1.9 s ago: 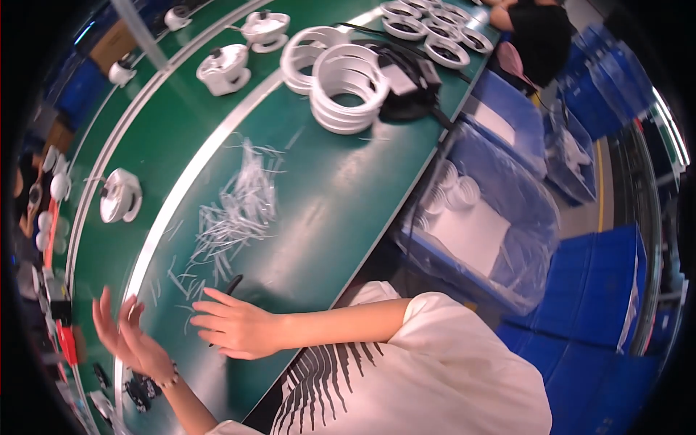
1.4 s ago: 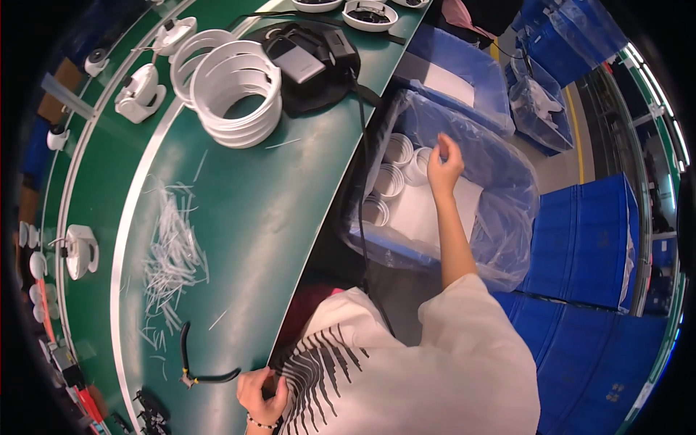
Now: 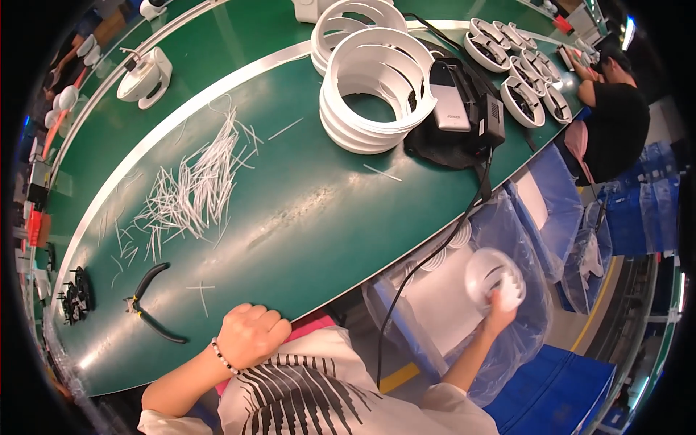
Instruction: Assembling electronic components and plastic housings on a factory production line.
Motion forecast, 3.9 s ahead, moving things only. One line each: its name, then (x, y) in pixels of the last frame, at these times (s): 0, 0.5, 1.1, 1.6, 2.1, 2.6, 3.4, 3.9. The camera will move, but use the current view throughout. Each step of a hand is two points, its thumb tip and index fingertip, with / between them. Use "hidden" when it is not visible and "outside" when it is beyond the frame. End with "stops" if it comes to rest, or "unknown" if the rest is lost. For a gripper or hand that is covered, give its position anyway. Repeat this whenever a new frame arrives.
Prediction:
stack of white plastic rings: (493, 279) (437, 198) (418, 194) stops
stack of white plastic rings: hidden hidden hidden hidden hidden (541, 335) (315, 58) (272, 79)
left hand: (276, 334)/(273, 335) (287, 330)/(286, 327) (285, 337)/(281, 333) (272, 339)/(270, 339) (286, 337)/(278, 340) (303, 332)/(297, 334) (304, 328)/(301, 327) (281, 331)/(279, 331)
right hand: (492, 290)/(504, 285) (485, 216)/(459, 190) (467, 238)/(502, 216) (394, 293)/(392, 283) (405, 303)/(406, 291) (509, 349)/(537, 339) (331, 57)/(358, 57) (485, 308)/(505, 300)

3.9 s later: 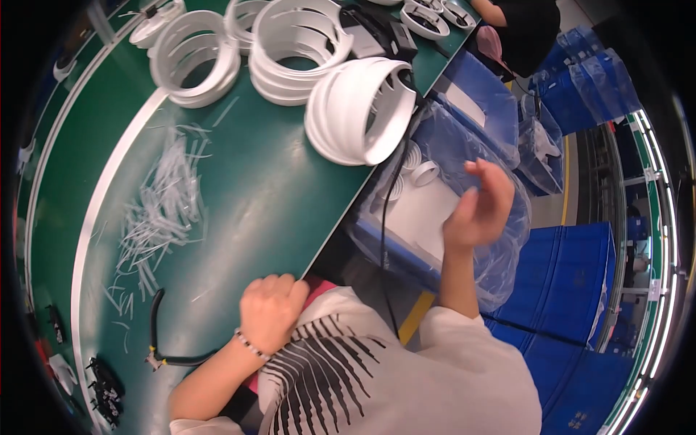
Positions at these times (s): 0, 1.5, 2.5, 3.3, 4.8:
stack of white plastic rings: hidden hidden (401, 218) (264, 141) (267, 134)
left hand: (295, 299)/(293, 299) (290, 319)/(285, 317) (286, 312)/(283, 310) (306, 312)/(292, 314) (88, 180)/(79, 164)
right hand: (463, 185)/(477, 169) (372, 191)/(377, 180) (400, 215)/(394, 206) (323, 130)/(301, 122) (276, 210)/(313, 149)

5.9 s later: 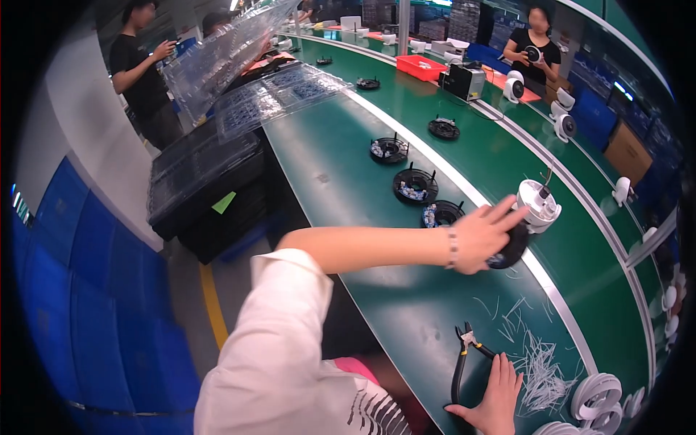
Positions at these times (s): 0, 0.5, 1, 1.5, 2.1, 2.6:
black and yellow cutting pliers: (470, 350) (469, 349) (604, 223) (590, 228) (585, 239) (594, 258)
black disc with circuit board: (505, 241) (388, 216) stops
left hand: (480, 263)/(491, 239) (374, 242)/(380, 218) (526, 191)/(534, 181) (551, 212)/(551, 206) (566, 220)/(566, 215) (577, 229)/(578, 224)
right hand: (459, 403)/(502, 356) (472, 390)/(492, 348) (618, 249)/(621, 225) (605, 243)/(604, 224) (597, 255)/(598, 235) (604, 272)/(605, 263)

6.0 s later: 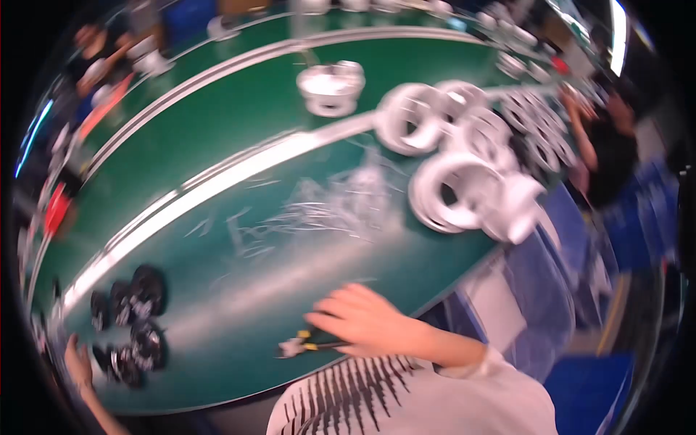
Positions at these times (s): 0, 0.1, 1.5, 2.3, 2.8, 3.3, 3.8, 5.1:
black and yellow cutting pliers: (310, 343) (302, 337) (289, 316) stops
stack of white plastic rings: hidden hidden hidden (537, 284) (488, 247) (489, 238) (489, 221) (489, 221)
left hand: (83, 351)/(75, 339) (70, 319)/(62, 303) (449, 307)/(462, 285) (470, 247)/(475, 227) (488, 237)/(482, 231) (490, 248)/(486, 237) (452, 222)/(445, 214) (411, 214)/(406, 210)
right hand: (348, 347)/(327, 316) (323, 348)/(309, 319) (447, 266)/(454, 250) (546, 296)/(550, 289) (502, 267)/(493, 251) (508, 248)/(524, 241) (262, 373)/(215, 377) (239, 404)/(229, 410)

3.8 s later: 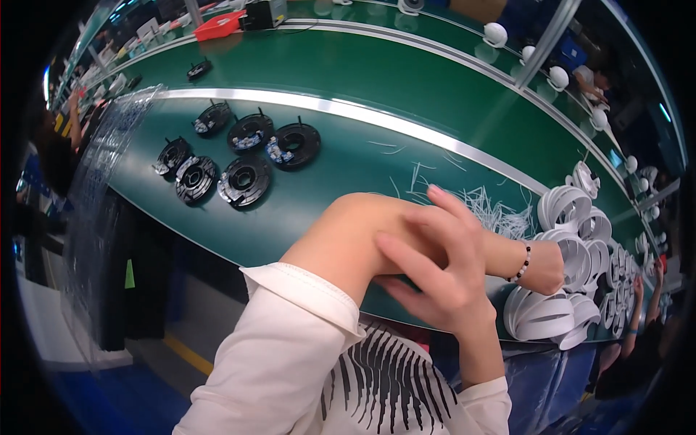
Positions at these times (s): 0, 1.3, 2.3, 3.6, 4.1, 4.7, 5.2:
stack of white plastic rings: (538, 314) (538, 314) (538, 314) (530, 299) (535, 305) stops
blue bin with plastic liner: (508, 391) (508, 391) (508, 391) (508, 391) (508, 391) (496, 397) (490, 407)
left hand: (541, 282)/(541, 274) (523, 257)/(522, 252) outside (517, 326)/(533, 319) (451, 345)/(477, 339) (395, 297)/(451, 285) (412, 323)/(455, 300)
right hand: (401, 270)/(390, 241) (354, 282)/(353, 278) (452, 35)/(449, 41) unknown

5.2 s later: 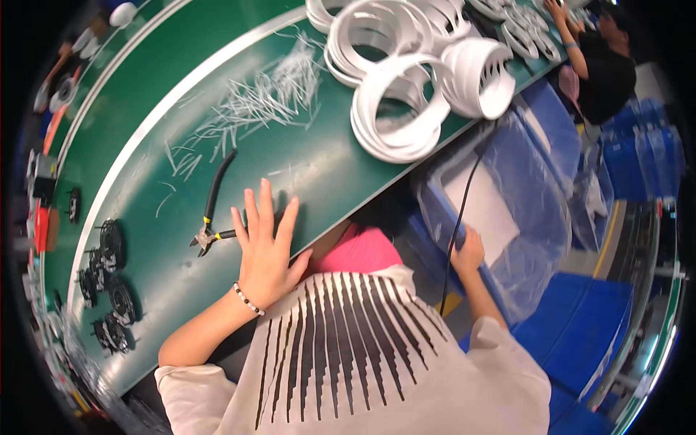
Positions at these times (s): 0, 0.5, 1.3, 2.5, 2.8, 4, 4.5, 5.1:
black disc with circuit board: (74, 203) (74, 203) (74, 203) (74, 203) (74, 203) (98, 137) (100, 126) (101, 124)
blue bin with plastic liner: (495, 217) (506, 218) hidden hidden hidden (508, 192) stops
left hand: (299, 251)/(297, 198) (310, 245)/(319, 203) (334, 241)/(324, 189) (334, 232)/(323, 179) (326, 239)/(317, 184) (94, 139)/(93, 135) stops
right hand: (455, 238)/(466, 225) (458, 238)/(469, 230) (440, 211)/(451, 210) (408, 176)/(423, 174) (456, 221)/(470, 223) (378, 85)/(396, 103) (399, 95)/(416, 114) (399, 85)/(422, 108)

